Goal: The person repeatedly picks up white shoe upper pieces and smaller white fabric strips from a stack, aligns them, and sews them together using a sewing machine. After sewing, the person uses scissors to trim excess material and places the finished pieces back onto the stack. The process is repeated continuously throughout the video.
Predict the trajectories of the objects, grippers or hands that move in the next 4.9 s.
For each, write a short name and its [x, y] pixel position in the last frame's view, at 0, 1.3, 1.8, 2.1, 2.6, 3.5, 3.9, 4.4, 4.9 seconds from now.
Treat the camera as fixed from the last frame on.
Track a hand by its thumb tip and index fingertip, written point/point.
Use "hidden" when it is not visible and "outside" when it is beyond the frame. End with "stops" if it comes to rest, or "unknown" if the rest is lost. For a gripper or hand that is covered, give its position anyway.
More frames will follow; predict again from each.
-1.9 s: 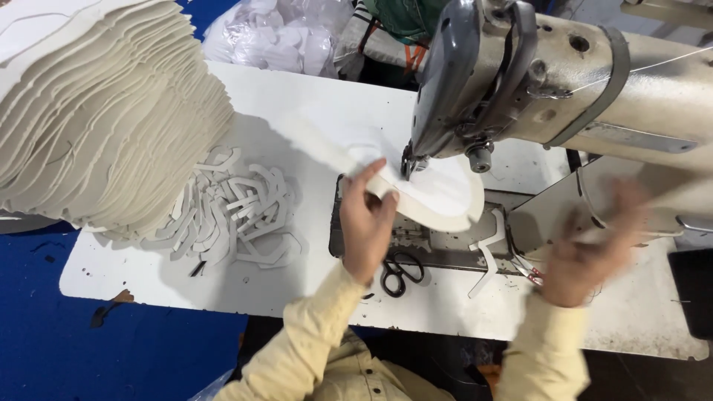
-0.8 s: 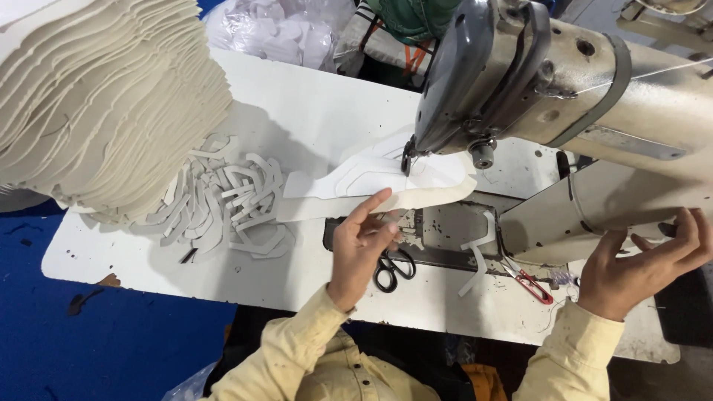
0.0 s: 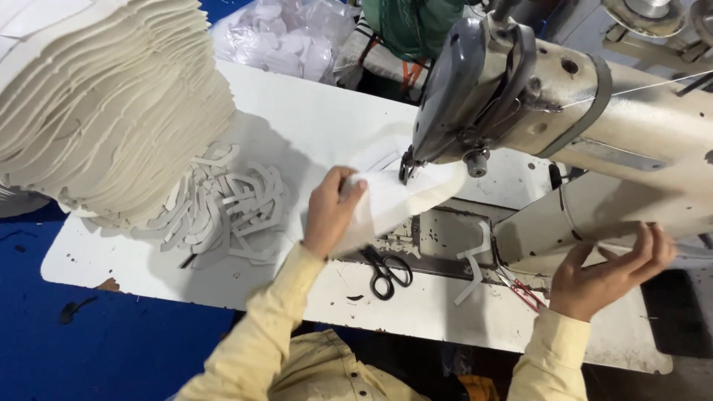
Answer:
white shoe upper with cream edge: [384, 195] [402, 203] [395, 191] [400, 187] [404, 185] [386, 172] [369, 165] stops
white shoe upper with cream edge: [39, 25] [39, 25] [39, 25] [39, 25] [39, 25] [63, 28] outside [356, 266] [414, 261]
left hand: [366, 185]/[361, 179] [401, 184]/[399, 172] [394, 214]/[386, 187] [389, 199]/[387, 173] [389, 173]/[398, 156] outside outside [286, 283]/[295, 238] [376, 299]/[377, 277]
right hand: [588, 245]/[633, 223] [428, 213]/[423, 212] [430, 205]/[451, 192] [424, 195]/[430, 166] [428, 187]/[439, 165] [460, 168]/[445, 158] [442, 244]/[452, 218] [405, 306]/[396, 279] [407, 298]/[427, 278]

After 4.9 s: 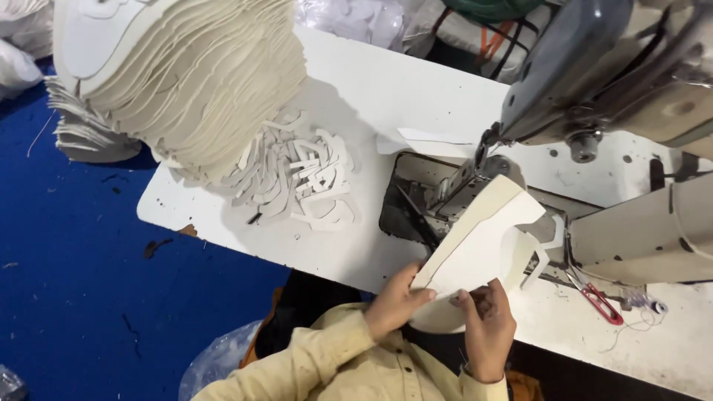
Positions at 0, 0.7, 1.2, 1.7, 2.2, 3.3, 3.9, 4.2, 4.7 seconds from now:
white shoe upper with cream edge: [477, 254] [451, 254] [447, 251] [443, 259] [446, 256] [437, 256] [452, 249] [462, 246] [441, 222]
small angled white fabric strip: hidden [348, 187] [410, 233] [393, 245] [439, 251] [436, 252] [440, 260] [453, 249] [456, 214]
left hand: [433, 288]/[435, 265] [352, 187]/[350, 183] [412, 261]/[409, 252] [408, 265]/[410, 249] [445, 267]/[441, 259] [404, 244]/[394, 229] [432, 242]/[435, 234] [471, 236]/[463, 218] [484, 200]/[480, 173]
right hand: [465, 291]/[488, 273] [444, 288]/[454, 266] [441, 280]/[451, 259] [450, 279]/[460, 249] [452, 278]/[458, 250] [429, 295]/[450, 255] [433, 300]/[454, 274] [461, 268]/[455, 265] [475, 227]/[462, 229]

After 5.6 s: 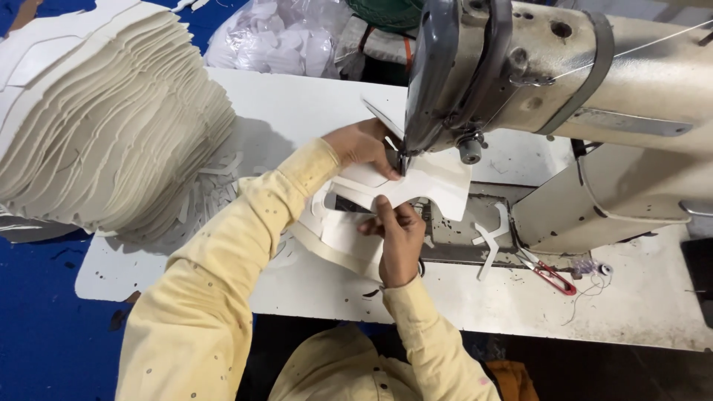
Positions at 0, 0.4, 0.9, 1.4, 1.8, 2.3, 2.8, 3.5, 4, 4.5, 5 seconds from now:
white shoe upper with cream edge: [381, 118] [381, 118] [381, 118] [381, 118] [381, 118] [381, 118] [305, 163] [260, 132] [269, 126] [279, 117] [296, 137]
white shoe upper with cream edge: [379, 206] [378, 219] [373, 219] [413, 219] [409, 214] [401, 214] stops
small angled white fabric strip: [384, 187] [400, 190] [407, 178] [405, 186] [400, 185] [395, 185] [393, 192] stops
black scissors: hidden hidden [394, 279] hidden hidden hidden [389, 286] [383, 276] [355, 235] [357, 239] [369, 251]
left hand: [394, 179]/[408, 153] [397, 190]/[380, 159] [394, 175]/[386, 154] [400, 190]/[379, 169] [395, 189]/[376, 170] [391, 193]/[374, 175] [342, 126]/[322, 125] [319, 181]/[298, 163] [310, 184]/[289, 166] [309, 171]/[289, 156] [346, 185]/[313, 152]
right hand: [384, 200]/[376, 210] [408, 200]/[401, 211] [414, 189]/[400, 206] [451, 281]/[446, 277] [410, 285]/[412, 270] [390, 281]/[393, 259] [394, 302]/[397, 282] [377, 292]/[382, 283] [346, 263]/[366, 243] [355, 266]/[372, 245] [398, 280]/[399, 266]

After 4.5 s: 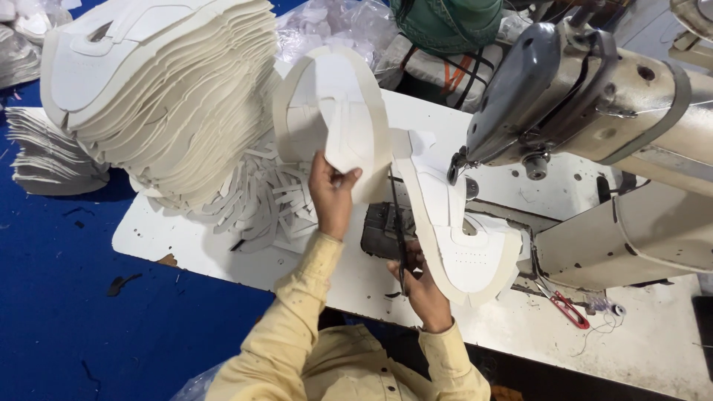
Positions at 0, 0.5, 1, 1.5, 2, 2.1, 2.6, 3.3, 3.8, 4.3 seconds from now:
white shoe upper with cream edge: [334, 114] [343, 134] stops
white shoe upper with cream edge: [455, 226] [455, 226] [461, 227] [470, 229] [479, 218] [479, 218] [476, 216] [475, 212] stops
small angled white fabric strip: [455, 198] [455, 198] [452, 195] [464, 194] [469, 195] [468, 195] [459, 193] [461, 192] stops
black scissors: [401, 239] [421, 248] [444, 259] [474, 272] stops
left hand: [360, 169]/[344, 151] [402, 186]/[371, 151] [446, 196]/[428, 166] [452, 194]/[436, 170] [456, 194]/[443, 164] [455, 192]/[443, 163] [451, 188]/[440, 161] [453, 191]/[441, 160] [450, 186]/[440, 159] [453, 201]/[440, 173]
right hand: [390, 267]/[407, 249] [422, 287]/[425, 273] [434, 289]/[443, 279] [504, 282]/[514, 265] [485, 259]/[512, 230] [485, 259]/[513, 231] [483, 254]/[512, 224] [488, 251]/[516, 216] [488, 246]/[518, 210] [484, 245]/[513, 214]

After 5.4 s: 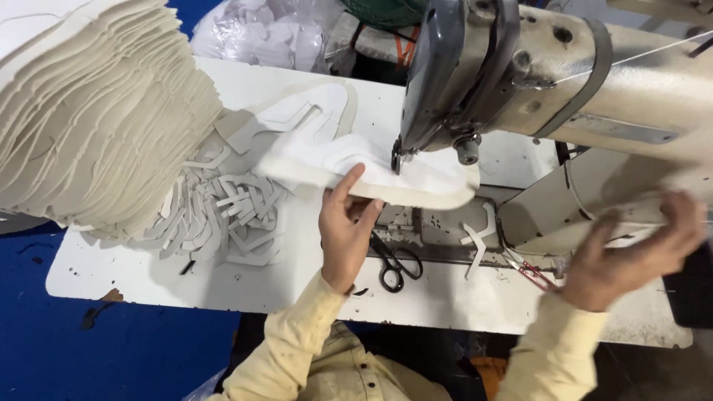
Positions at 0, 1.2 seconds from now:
white shoe upper with cream edge: [373, 173] [402, 201]
left hand: [381, 201]/[363, 165] [406, 227]/[392, 196]
right hand: [603, 216]/[645, 190] [450, 233]/[451, 217]

